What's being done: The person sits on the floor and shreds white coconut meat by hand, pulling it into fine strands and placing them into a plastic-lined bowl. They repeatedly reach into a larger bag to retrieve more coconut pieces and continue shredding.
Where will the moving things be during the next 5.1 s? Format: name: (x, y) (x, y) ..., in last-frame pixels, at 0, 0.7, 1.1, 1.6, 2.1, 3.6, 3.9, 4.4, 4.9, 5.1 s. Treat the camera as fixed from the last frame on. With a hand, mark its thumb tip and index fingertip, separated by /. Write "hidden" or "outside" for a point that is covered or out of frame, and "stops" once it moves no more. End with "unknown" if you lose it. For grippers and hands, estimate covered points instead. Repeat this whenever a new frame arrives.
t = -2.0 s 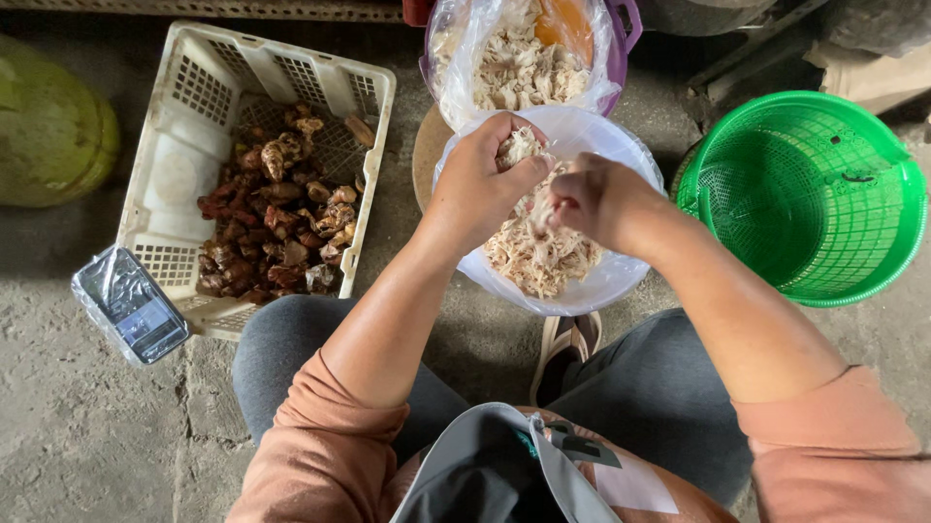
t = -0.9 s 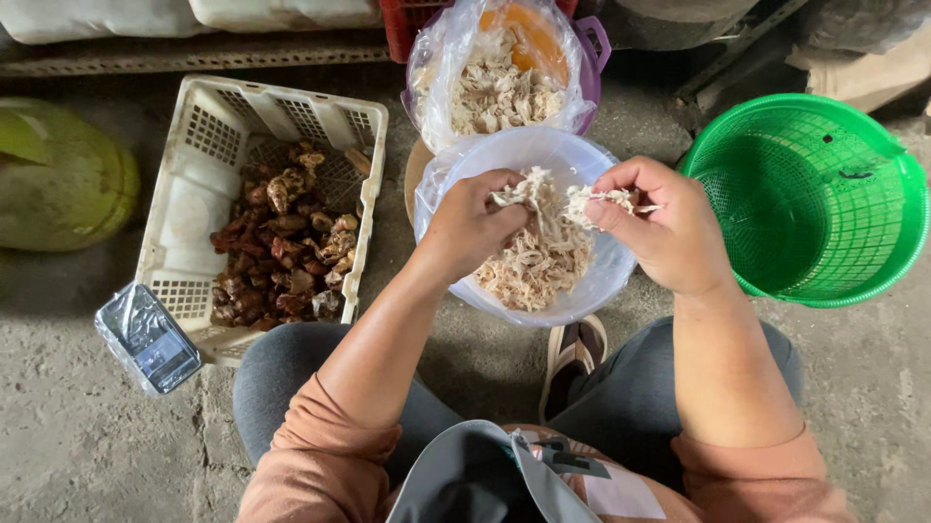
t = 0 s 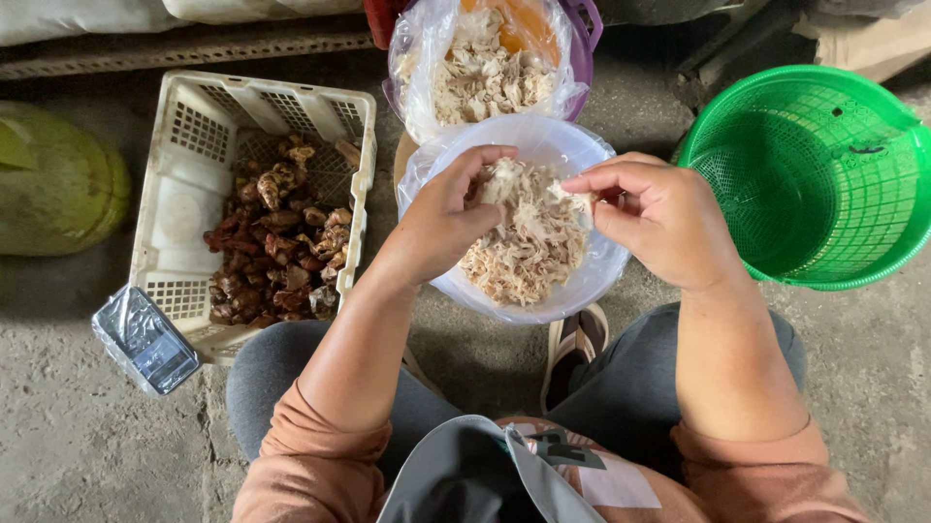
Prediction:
clump of white shredded meat: (527, 193) (505, 167) (513, 185) (530, 192) (549, 187) (537, 183) (533, 184) (540, 184) (550, 190) (550, 186)
left hand: (503, 213)/(516, 154) (500, 188)/(506, 151) (500, 199)/(509, 159) (529, 194)/(530, 168) (513, 186)/(512, 174) (523, 196)/(530, 168) (537, 210)/(529, 175) (529, 206)/(526, 176) (533, 205)/(536, 189) (535, 206)/(529, 180)
right hand: (588, 208)/(573, 185) (521, 251)/(522, 186) (553, 218)/(537, 186) (562, 217)/(556, 177) (597, 176)/(604, 155) (571, 194)/(570, 176) (558, 212)/(563, 185) (581, 195)/(579, 167) (567, 213)/(565, 179) (589, 197)/(584, 170)

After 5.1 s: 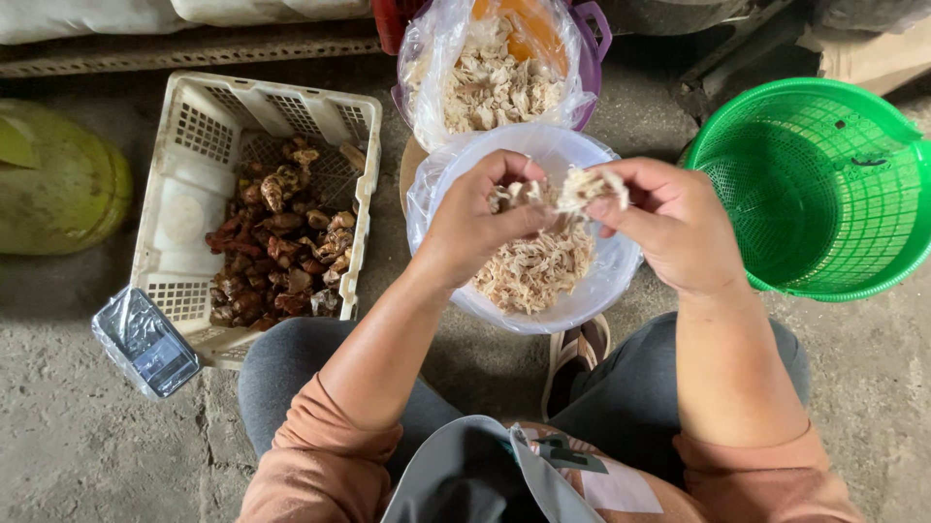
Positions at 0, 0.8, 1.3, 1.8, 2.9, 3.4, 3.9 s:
clump of white shredded meat: (556, 195) (552, 204) (557, 197) (560, 194) (551, 197) (552, 193) (535, 188)
left hand: (540, 214)/(535, 188) (556, 218)/(553, 204) (547, 205)/(551, 202) (535, 213)/(542, 177) (553, 212)/(545, 187) (525, 217)/(538, 184) (536, 203)/(528, 187)
right hand: (595, 206)/(590, 179) (574, 216)/(574, 197) (561, 223)/(560, 182) (600, 200)/(603, 171) (559, 233)/(565, 212) (598, 201)/(590, 187) (565, 208)/(568, 188)

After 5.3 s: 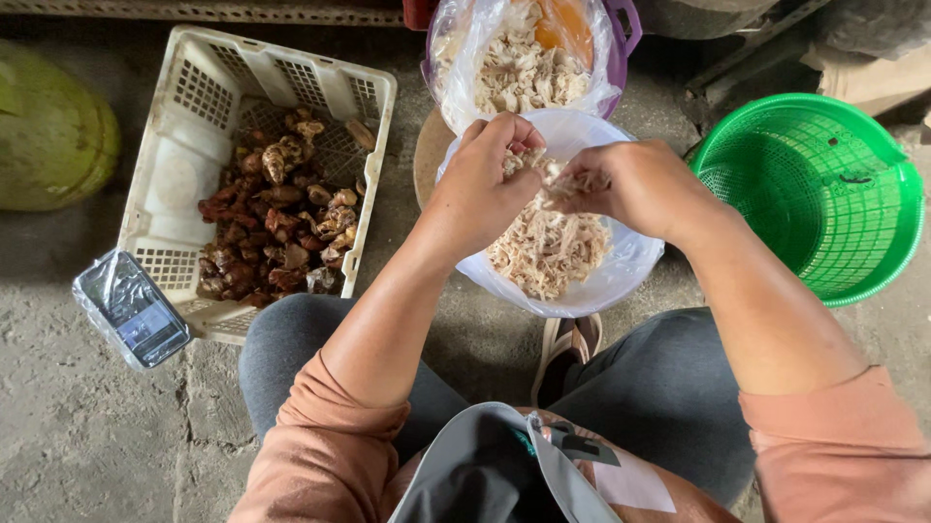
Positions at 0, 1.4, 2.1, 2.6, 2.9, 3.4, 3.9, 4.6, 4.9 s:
clump of white shredded meat: (541, 167) (562, 189) (541, 175) (575, 193) (559, 193) (541, 197) (557, 188) (558, 203) (557, 186)
left hand: (533, 175)/(534, 143) (559, 212)/(553, 197) (532, 191)/(535, 148) (555, 208)/(534, 204) (515, 204)/(539, 165) (547, 206)/(546, 191) (541, 210)/(552, 186) (551, 219)/(554, 201) (549, 205)/(550, 197)
right hand: (573, 209)/(568, 178) (577, 203)/(580, 180) (568, 217)/(569, 202) (612, 192)/(610, 183) (593, 206)/(595, 183) (557, 229)/(554, 179) (598, 191)/(593, 163) (585, 202)/(584, 186) (587, 201)/(587, 166)

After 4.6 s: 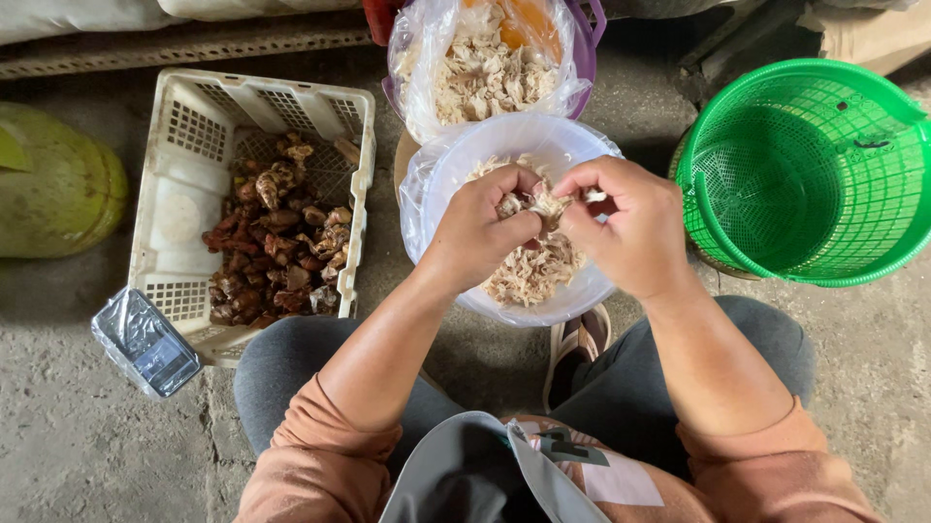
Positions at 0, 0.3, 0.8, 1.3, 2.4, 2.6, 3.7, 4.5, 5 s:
clump of white shredded meat: (543, 203) (539, 186) (535, 196) (565, 191) (547, 187) (548, 194) (542, 197) (547, 186) (562, 188)
left hand: (537, 220)/(540, 201) (534, 206)/(535, 197) (546, 197)/(536, 205) (513, 212)/(532, 172) (541, 210)/(546, 184) (542, 209)/(545, 187) (544, 201)/(540, 169) (551, 208)/(543, 176) (554, 219)/(549, 195)
right hand: (569, 200)/(566, 183) (570, 199)/(566, 163) (554, 215)/(557, 182) (579, 186)/(597, 167) (570, 192)/(574, 172) (560, 215)/(564, 180) (561, 226)/(554, 170) (567, 195)/(565, 176) (582, 180)/(591, 169)

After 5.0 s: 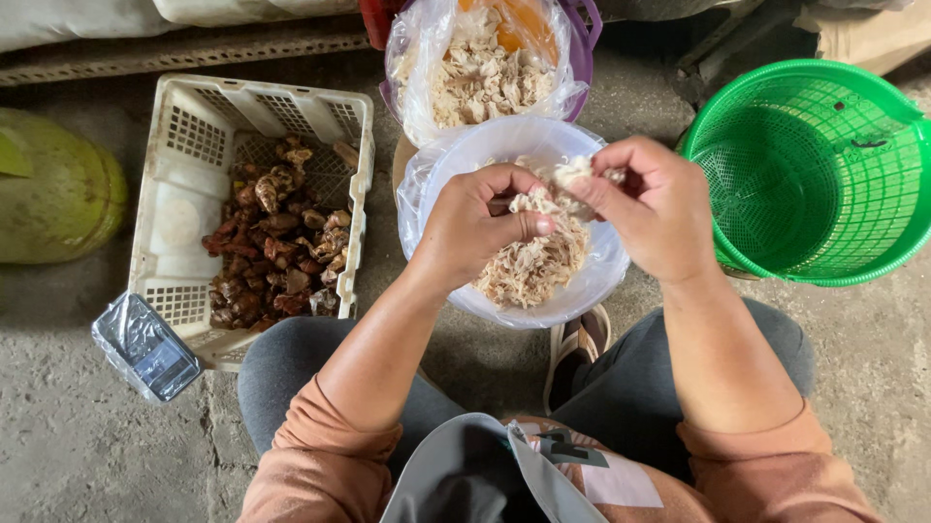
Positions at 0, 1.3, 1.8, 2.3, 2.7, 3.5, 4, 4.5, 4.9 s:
clump of white shredded meat: (560, 189) (544, 200) (515, 184) (513, 178) (538, 164) (560, 194) (561, 181) (545, 181) (576, 177)
left hand: (552, 220)/(547, 196) (513, 264)/(487, 224) (500, 212)/(495, 194) (504, 188)/(507, 175) (506, 183)/(502, 170) (514, 208)/(524, 192) (516, 196)/(517, 184) (547, 194)/(533, 185) (528, 201)/(529, 180)
right hand: (580, 181)/(589, 170) (563, 210)/(539, 184) (545, 191)/(546, 171) (526, 202)/(536, 175) (564, 173)/(577, 152) (561, 187)/(571, 175) (580, 188)/(571, 172) (554, 201)/(560, 184) (575, 196)/(590, 173)

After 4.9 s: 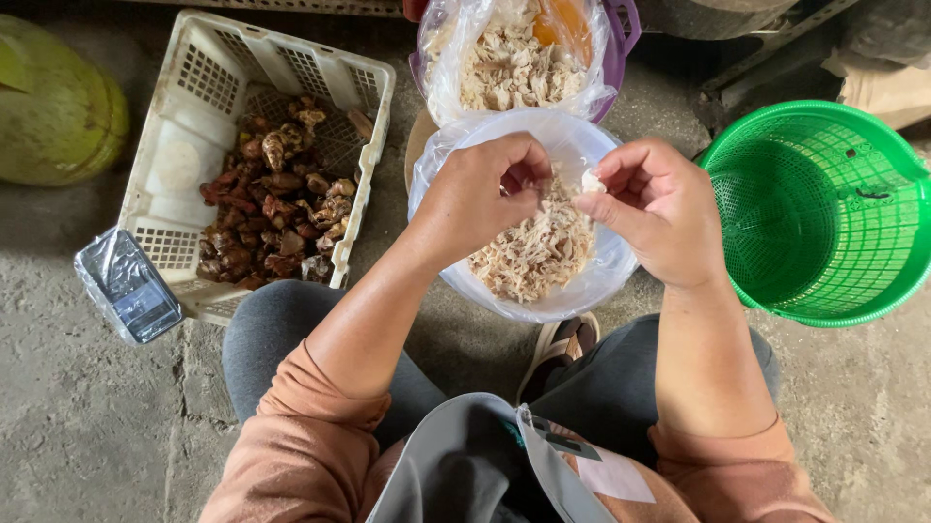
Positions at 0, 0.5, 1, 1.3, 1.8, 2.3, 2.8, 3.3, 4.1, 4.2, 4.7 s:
large chunk of white meat: hidden hidden hidden hidden hidden (495, 126) (528, 79) (582, 29) (555, 163) (557, 166) (555, 188)
left hand: (538, 200)/(542, 179) (544, 204)/(550, 196) (558, 250)/(559, 222) (569, 265)/(563, 232) (576, 265)/(568, 231) (577, 261)/(571, 224) (583, 253)/(575, 212) (576, 198)/(569, 156) (534, 146)/(554, 126) (536, 152)/(552, 127) (527, 192)/(543, 149)
right hand: (585, 202)/(603, 182) (588, 238)/(583, 220) (495, 101)/(475, 75) (479, 118)/(453, 57) (499, 155)/(473, 97) (489, 168)/(477, 107) (524, 108)/(505, 63) (545, 66)/(534, 9) (557, 210)/(565, 116) (564, 208)/(591, 131) (612, 203)/(613, 160)

